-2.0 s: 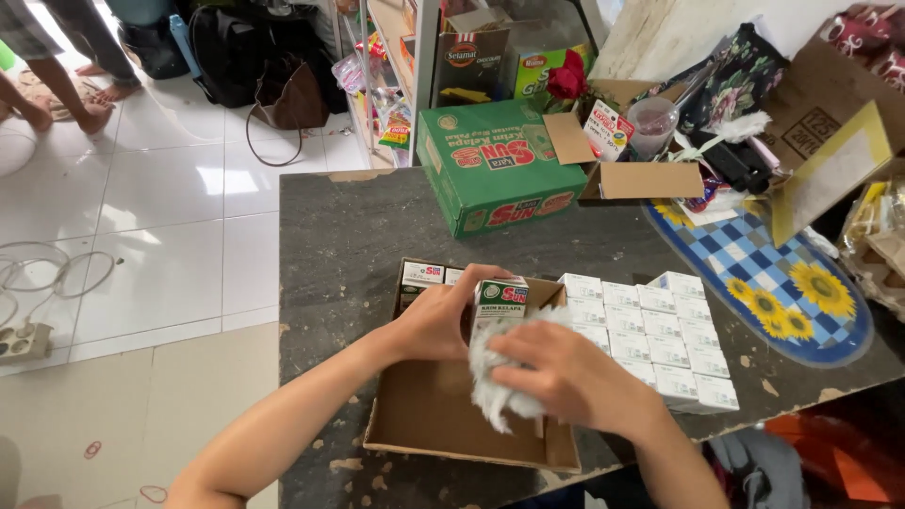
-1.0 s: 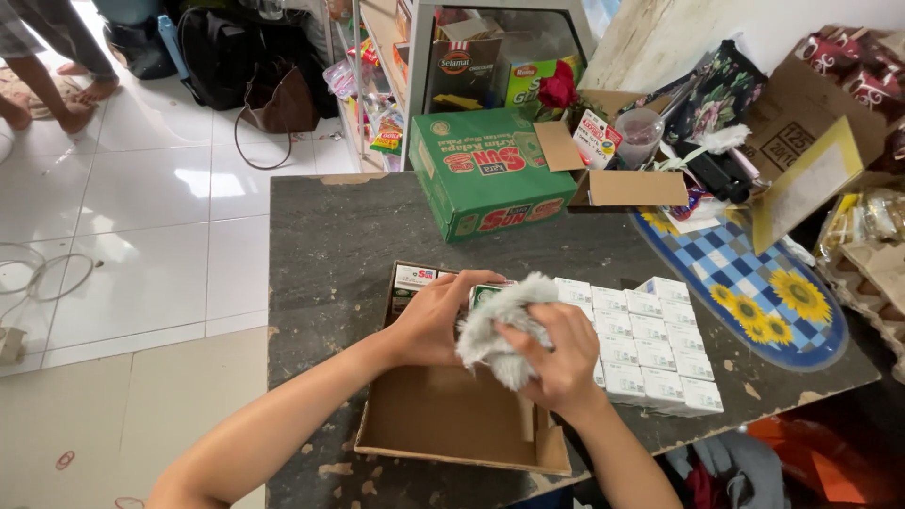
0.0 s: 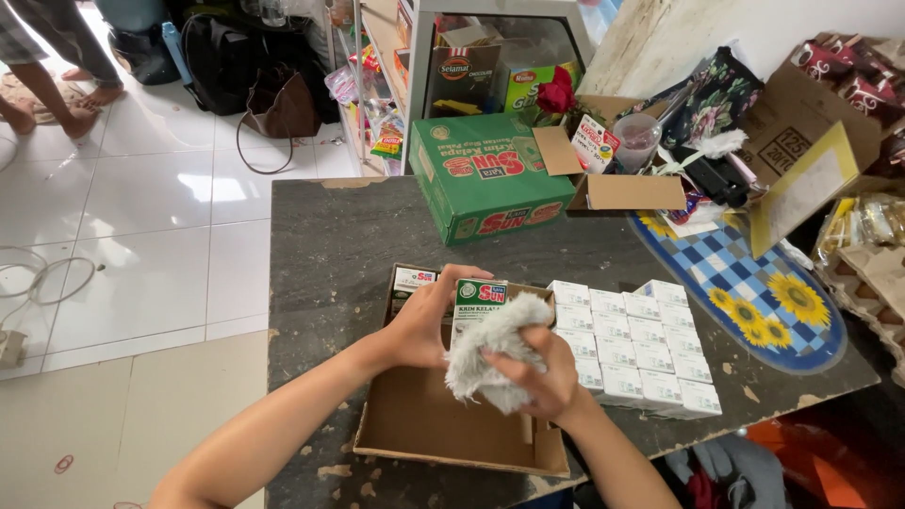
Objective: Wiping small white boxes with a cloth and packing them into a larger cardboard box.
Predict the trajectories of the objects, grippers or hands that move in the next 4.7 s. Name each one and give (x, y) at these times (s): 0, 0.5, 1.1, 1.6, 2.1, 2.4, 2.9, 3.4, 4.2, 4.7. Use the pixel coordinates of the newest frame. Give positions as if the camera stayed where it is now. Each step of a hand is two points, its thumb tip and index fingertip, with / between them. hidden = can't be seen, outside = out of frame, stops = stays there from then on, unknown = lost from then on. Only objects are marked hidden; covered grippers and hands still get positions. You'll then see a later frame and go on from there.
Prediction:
fluffy white cloth: (495, 349) (502, 355) (505, 354) (510, 337) (508, 344) (491, 356) (479, 360) (504, 341) (514, 334) (487, 352)
small green and white Sun Kara carton: (478, 308) (478, 309) (478, 313) (468, 301) (471, 296) (475, 298) (481, 300) (481, 307) (479, 326) (481, 308)
left hand: (487, 370)/(487, 279) (486, 369)/(487, 276) (484, 367)/(487, 279) (478, 360)/(470, 259) (496, 327)/(461, 246) (487, 333)/(481, 264) (487, 355)/(489, 270) (491, 373)/(501, 282) (491, 372)/(499, 281) (490, 365)/(501, 290)
right hand: (482, 382)/(491, 353) (488, 373)/(510, 342) (489, 361)/(504, 339) (485, 357)/(515, 307) (489, 355)/(508, 328) (484, 355)/(488, 340) (468, 363)/(479, 345) (499, 343)/(501, 326) (508, 325)/(510, 317) (473, 376)/(487, 343)

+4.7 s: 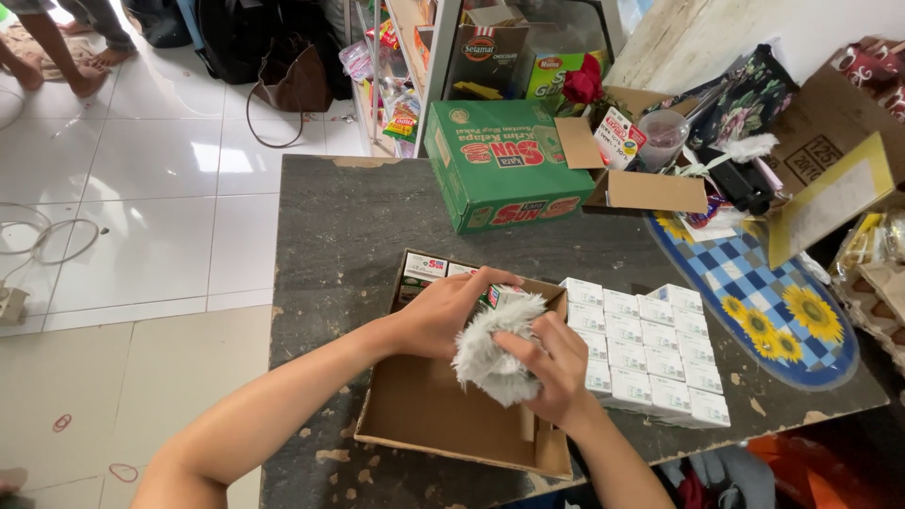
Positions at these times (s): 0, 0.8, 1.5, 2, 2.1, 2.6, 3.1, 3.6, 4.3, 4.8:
fluffy white cloth: (499, 348) (512, 341) (515, 338) (534, 331) (525, 335) (513, 340) (509, 340) (528, 331) (518, 335) (526, 330)
small green and white Sun Kara carton: (495, 301) (493, 301) (487, 311) (492, 325) (488, 324) (493, 301) (493, 300) (490, 322) (491, 308) (489, 322)
right hand: (482, 371)/(499, 338) (495, 336)/(506, 323) (499, 328)/(510, 320) (527, 332)/(536, 312) (515, 361)/(525, 317) (503, 346)/(515, 327) (500, 361)/(510, 327) (520, 319)/(521, 312) (513, 327)/(514, 324) (510, 357)/(528, 314)

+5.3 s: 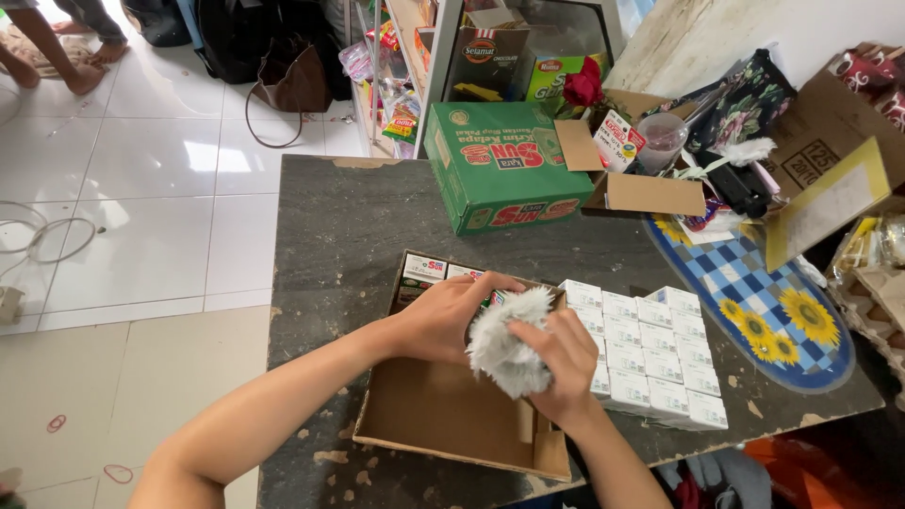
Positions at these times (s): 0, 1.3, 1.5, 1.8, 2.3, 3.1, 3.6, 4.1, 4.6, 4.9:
fluffy white cloth: (509, 341) (542, 324) (514, 336) (516, 335) (518, 336) (504, 344) (512, 338) (513, 339) (520, 333) (524, 333)
small green and white Sun Kara carton: (493, 301) (492, 329) (491, 305) (491, 305) (488, 311) (496, 303) (493, 301) (492, 302) (486, 314) (486, 322)
right hand: (505, 332)/(507, 330) (538, 311)/(535, 306) (510, 327)/(507, 325) (509, 328)/(507, 324) (519, 319)/(512, 322) (494, 344)/(507, 334) (499, 333)/(505, 325) (505, 326)/(504, 323) (519, 318)/(515, 315) (516, 343)/(523, 315)

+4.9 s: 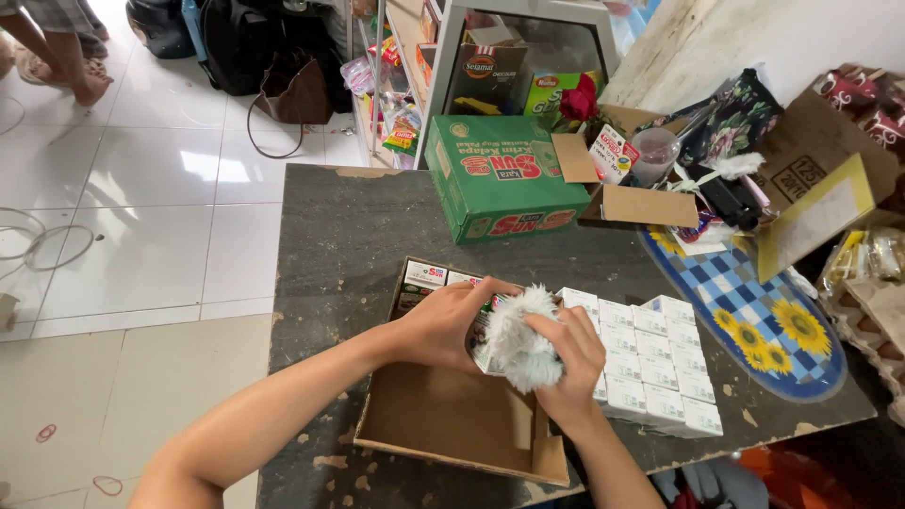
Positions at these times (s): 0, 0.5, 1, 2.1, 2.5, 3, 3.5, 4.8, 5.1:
fluffy white cloth: (525, 338) (512, 343) (522, 338) (515, 339) (511, 343) (519, 339) (531, 335) (499, 355) (517, 346)
small green and white Sun Kara carton: (486, 328) (491, 310) (484, 324) (481, 323) (492, 308) (482, 323) (488, 336) (495, 311) (489, 317)
right hand: (517, 347)/(523, 321) (511, 328)/(508, 327) (519, 324)/(517, 319) (516, 325)/(513, 322) (499, 357)/(514, 326) (517, 323)/(517, 319) (518, 345)/(531, 317) (482, 378)/(498, 344) (519, 387)/(518, 329)

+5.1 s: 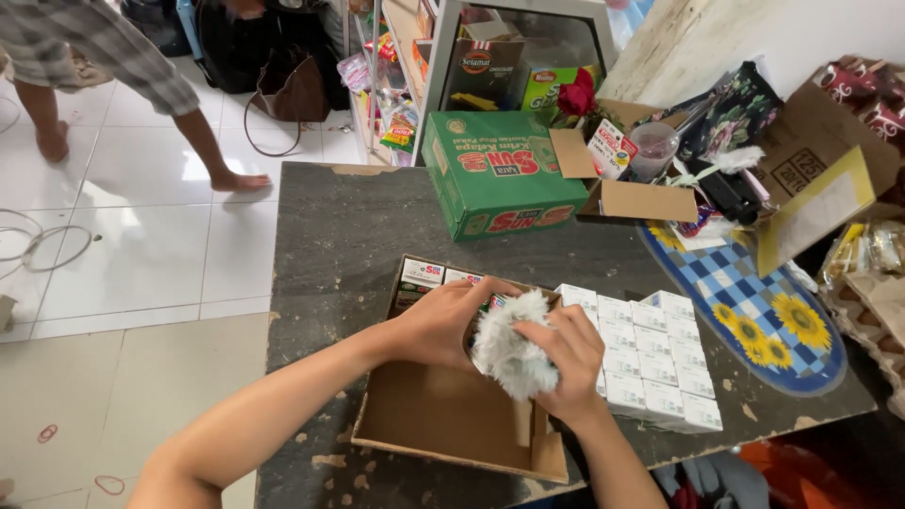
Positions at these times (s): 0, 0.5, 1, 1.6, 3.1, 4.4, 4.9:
fluffy white cloth: (515, 344) (512, 344) (495, 348) (509, 336) (521, 340) (521, 342) (526, 336)
small green and white Sun Kara carton: (486, 314) (483, 315) (494, 303) (474, 338) (487, 328) stops
left hand: (500, 384)/(518, 296) (496, 382)/(520, 288) (503, 360)/(512, 296) (500, 375)/(515, 295) (501, 377)/(514, 296) (498, 379)/(513, 294) (496, 383)/(512, 295)
right hand: (517, 384)/(516, 326) (508, 342)/(509, 328) (484, 359)/(496, 333) (497, 365)/(511, 316) (502, 347)/(518, 332) (502, 360)/(519, 334) (505, 348)/(520, 323)

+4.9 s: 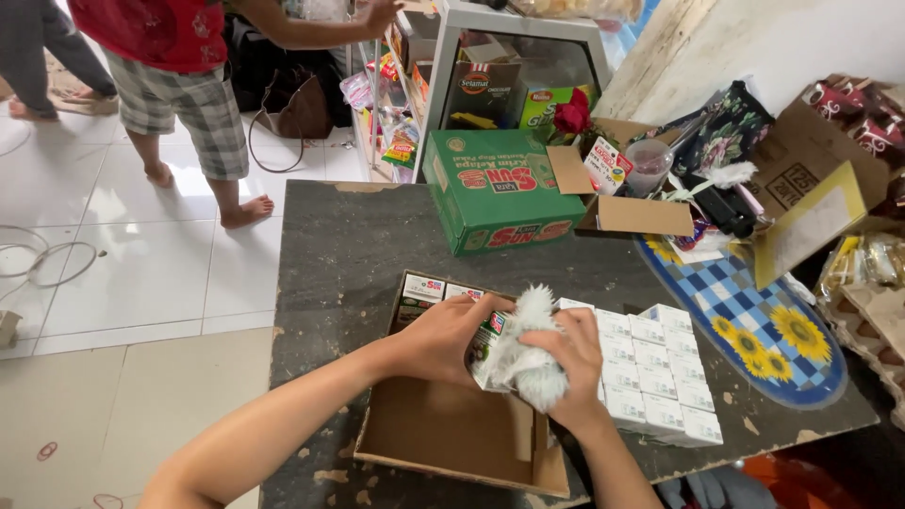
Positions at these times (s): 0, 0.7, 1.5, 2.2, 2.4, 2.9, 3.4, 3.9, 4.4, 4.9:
fluffy white cloth: (527, 351) (509, 365) (506, 363) (523, 361) (507, 359) (502, 362) (506, 370) (506, 376) (511, 378) (516, 376)
left hand: (498, 397)/(513, 310) (491, 389)/(508, 313) (497, 381)/(511, 313) (498, 396)/(511, 309) (499, 382)/(510, 315) (499, 385)/(508, 315) (491, 381)/(510, 313) (489, 384)/(516, 310) (490, 390)/(517, 312) (499, 393)/(516, 311)
right hand: (507, 362)/(521, 338) (484, 395)/(497, 365) (483, 387)/(494, 363) (498, 390)/(512, 358) (479, 392)/(489, 361) (489, 400)/(484, 366) (485, 405)/(487, 382) (494, 412)/(488, 389) (510, 425)/(494, 391) (499, 432)/(498, 390)

